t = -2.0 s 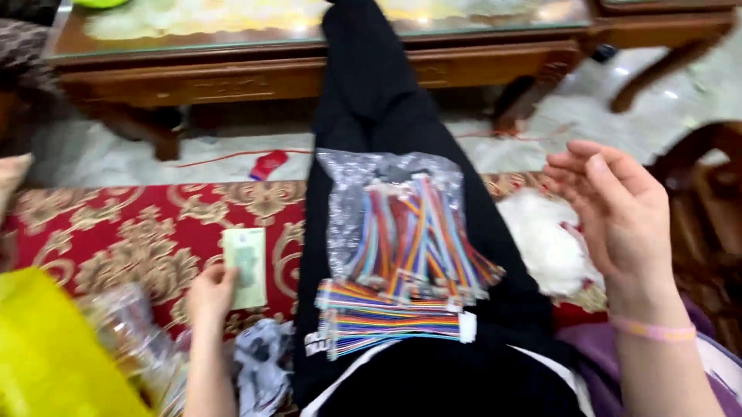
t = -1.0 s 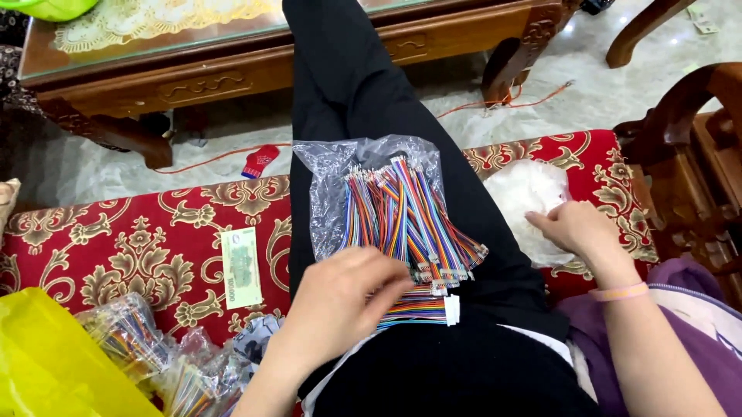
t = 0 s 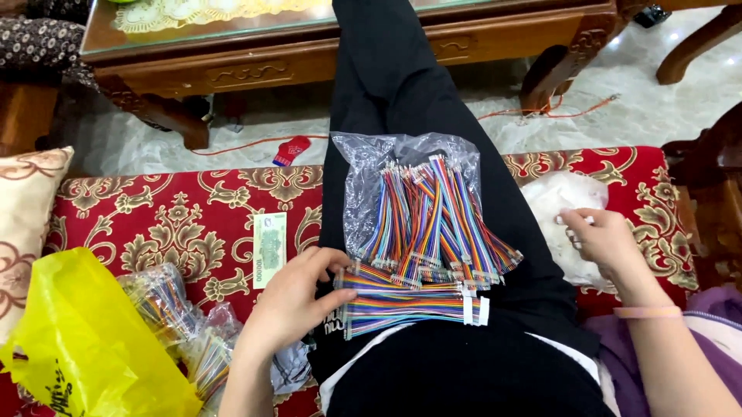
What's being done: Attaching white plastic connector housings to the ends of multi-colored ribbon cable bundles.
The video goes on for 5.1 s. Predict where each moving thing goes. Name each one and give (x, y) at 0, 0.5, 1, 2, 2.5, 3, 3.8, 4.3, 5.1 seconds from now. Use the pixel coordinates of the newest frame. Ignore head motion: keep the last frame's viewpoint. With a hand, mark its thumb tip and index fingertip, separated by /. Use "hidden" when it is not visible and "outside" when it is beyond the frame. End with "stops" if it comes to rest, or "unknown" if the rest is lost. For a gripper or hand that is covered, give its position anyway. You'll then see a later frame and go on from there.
rainbow ribbon cable: hidden (336, 290) (438, 169) (390, 188) (384, 229) (386, 302) (389, 306) (384, 300) (398, 269)
handful of white connector housings: (576, 222) (588, 235) (476, 243) (454, 263) (456, 283) (477, 225) (472, 228) (471, 224) (465, 252)
left hand: (355, 294)/(351, 268) (320, 281)/(320, 278) (386, 222)/(381, 217) (424, 245)/(437, 233) (369, 191)/(394, 190) (426, 247)/(432, 268) (426, 258)/(426, 273) (430, 250)/(435, 252) (414, 269)/(426, 271)
right hand: (564, 211)/(558, 226) (586, 208)/(577, 196) (431, 241)/(420, 217) (411, 272)/(413, 285) (415, 297)/(459, 302) (413, 230)/(405, 231) (414, 228)/(414, 244) (411, 211)/(404, 222) (434, 229)/(418, 225)

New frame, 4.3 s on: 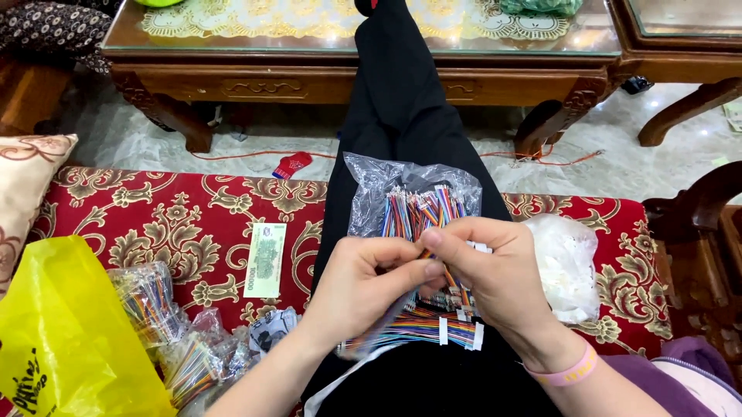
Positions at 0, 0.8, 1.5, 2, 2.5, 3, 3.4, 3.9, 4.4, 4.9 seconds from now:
rainbow ribbon cable: (392, 310) (405, 283) (395, 286) (392, 293) (416, 303) (422, 297) (415, 307) (362, 309) (363, 305) (363, 302)
handful of white connector housings: (479, 248) (468, 274) (449, 299) (457, 301) (452, 301) (455, 299) (458, 294) (490, 303) (484, 275) (489, 273)
white connector housing: hidden hidden hidden hidden (418, 267) (422, 267) (413, 286) (437, 283) (438, 280) (438, 276)
left hand: (441, 267)/(444, 270) (421, 285)/(430, 289) (418, 276)/(430, 288) (416, 285)/(425, 293) (423, 304)/(434, 302) (433, 306)/(442, 311) (425, 315)/(438, 311) (424, 303)/(414, 318) (425, 301)/(418, 313) (427, 296)/(412, 309)
right hand: (424, 230)/(416, 239) (441, 250)/(426, 245) (425, 261)/(407, 258) (426, 271)/(415, 268) (420, 267)/(408, 262) (422, 260)/(425, 263) (422, 292)/(408, 286) (445, 285)/(433, 283) (449, 280)/(435, 279) (447, 281)/(437, 274)

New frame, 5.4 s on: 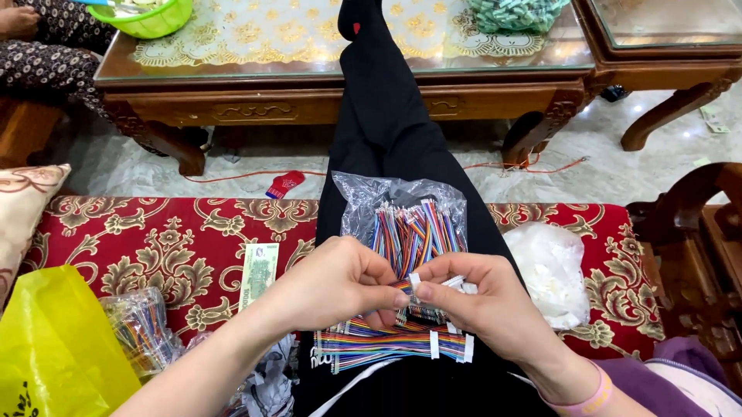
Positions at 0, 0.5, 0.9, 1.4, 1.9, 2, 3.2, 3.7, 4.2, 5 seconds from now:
rainbow ribbon cable: (388, 290) (392, 287) (399, 282) (402, 271) (356, 293) (359, 297) hidden hidden hidden hidden
rainbow ribbon cable: hidden hidden hidden hidden hidden hidden hidden hidden (430, 208) (419, 232)
handful of white connector housings: (460, 285) (455, 292) (465, 284) (470, 277) (471, 279) (474, 279) hidden hidden hidden (482, 305)
white connector housing: (414, 283) (413, 283) (423, 277) (428, 268) (429, 270) (431, 271) hidden hidden hidden hidden
left hand: (410, 302)/(391, 318) (406, 291)/(391, 322) (411, 288)/(374, 304) (414, 282)/(409, 280) (417, 287)/(413, 288) (420, 289)/(417, 291) unknown
right hand: (416, 287)/(416, 286) (414, 288)/(411, 289) (427, 278)/(423, 272) (431, 271)/(427, 269) (432, 272)/(429, 276) (433, 270)/(430, 282) (477, 270)/(469, 280) unknown

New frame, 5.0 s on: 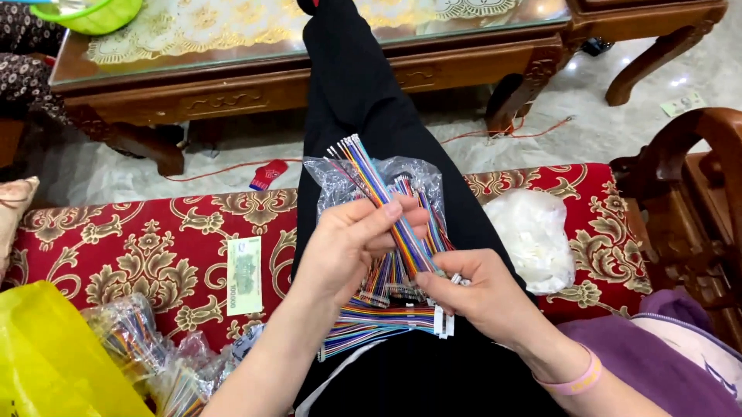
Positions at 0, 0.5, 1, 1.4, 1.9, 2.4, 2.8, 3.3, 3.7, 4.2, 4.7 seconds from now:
rainbow ribbon cable: (388, 211) (375, 226) (385, 303) (383, 297) (401, 252) (372, 293) (378, 266) (384, 288) (370, 309) (353, 300) (351, 297)
handful of white connector housings: (458, 279) (449, 293) (469, 226) (464, 237) (459, 249) (453, 260) (456, 255) (459, 284) (473, 263) (476, 269) (479, 273)
white connector housing: hidden hidden hidden hidden hidden hidden (427, 235) (402, 257) (424, 272) (423, 267) (421, 266)
left hand: (398, 209)/(415, 202) (344, 166)/(367, 163) (431, 253)/(433, 271) (425, 257)/(426, 275) (412, 247)/(419, 261) (406, 248)/(416, 266) (398, 243)/(409, 256) (413, 278)/(416, 296) (420, 282)/(418, 302) (407, 284)/(408, 297) (412, 282)/(406, 296)
right hand: (416, 275)/(447, 304) (404, 293)/(423, 319) (413, 220)/(404, 237) (417, 220)/(402, 245) (419, 214)/(402, 230) (429, 218)/(389, 221) (432, 232)/(419, 227) (415, 255)/(398, 240) (427, 278)/(418, 270) (430, 273)/(420, 269) (429, 273)/(416, 265)

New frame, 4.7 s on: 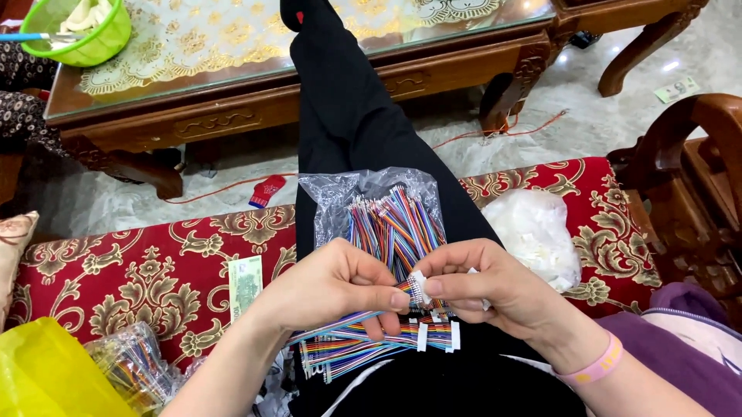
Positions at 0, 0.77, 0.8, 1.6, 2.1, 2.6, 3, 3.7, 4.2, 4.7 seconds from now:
rainbow ribbon cable: (348, 321) (382, 290) (382, 291) (392, 290) (392, 285) (388, 286) (387, 282) (405, 343) (390, 342) (390, 342)
rainbow ribbon cable: hidden hidden hidden hidden hidden hidden hidden (414, 255) (416, 259) (388, 243)
handful of white connector housings: (478, 287) (465, 271) (465, 272) (459, 271) (462, 273) (459, 280) (458, 275) (494, 267) (486, 286) (488, 283)
white connector housing: (419, 284) (417, 280) (417, 280) (415, 283) (415, 277) (415, 280) (412, 271) (455, 347) stops
left hand: (409, 302)/(404, 317) (405, 297)/(404, 307) (405, 298)/(405, 307) (404, 298)/(399, 314) (400, 290)/(412, 308) (407, 288)/(383, 319) (403, 282)/(378, 308) (410, 304)/(411, 296) (429, 290)/(422, 286) (411, 272)/(439, 260)
right hand: (427, 290)/(413, 282) (420, 282)/(411, 278) (419, 282)/(410, 279) (417, 286)/(412, 284) (421, 279)/(415, 276) (414, 285)/(414, 285) (414, 275)/(412, 274) (449, 265)/(467, 284) (442, 304)/(467, 300) (443, 285)/(444, 289)

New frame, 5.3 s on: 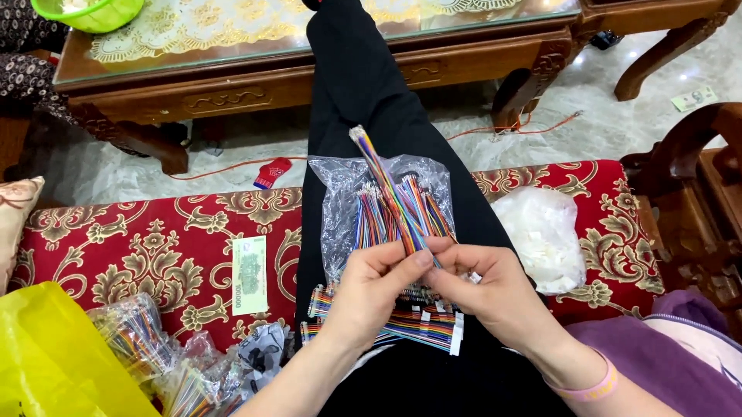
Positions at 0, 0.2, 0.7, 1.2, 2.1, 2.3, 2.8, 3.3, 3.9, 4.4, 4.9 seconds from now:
rainbow ribbon cable: (397, 203) (388, 213) (383, 225) (395, 301) (383, 308) (380, 308) (376, 292) (367, 271) (362, 307) (351, 316) (347, 314)
handful of white connector housings: (474, 277) (470, 277) (469, 283) (484, 236) hidden hidden hidden (447, 248) (447, 268) (455, 292) (463, 271)
white connector housing: hidden hidden hidden hidden hidden hidden hidden (430, 225) (404, 264) (422, 276) (419, 280)
left hand: (426, 258)/(429, 275) (417, 240)/(430, 242) (382, 206)/(404, 206) (433, 254)/(427, 286) (426, 264)/(434, 277) (426, 265)/(432, 276) (417, 252)/(423, 261) (395, 243)/(406, 252) (407, 291)/(417, 295) (402, 302)/(406, 310) (400, 298)/(401, 308)
right hand: (426, 269)/(437, 291) (423, 276)/(430, 291) (421, 287)/(434, 301) (424, 237)/(413, 227) (434, 223)/(410, 241) (427, 235)/(405, 240) (428, 217)/(462, 267) (428, 232)/(410, 215) (417, 264)/(404, 265) (430, 277)/(415, 274) (428, 280)/(413, 269)

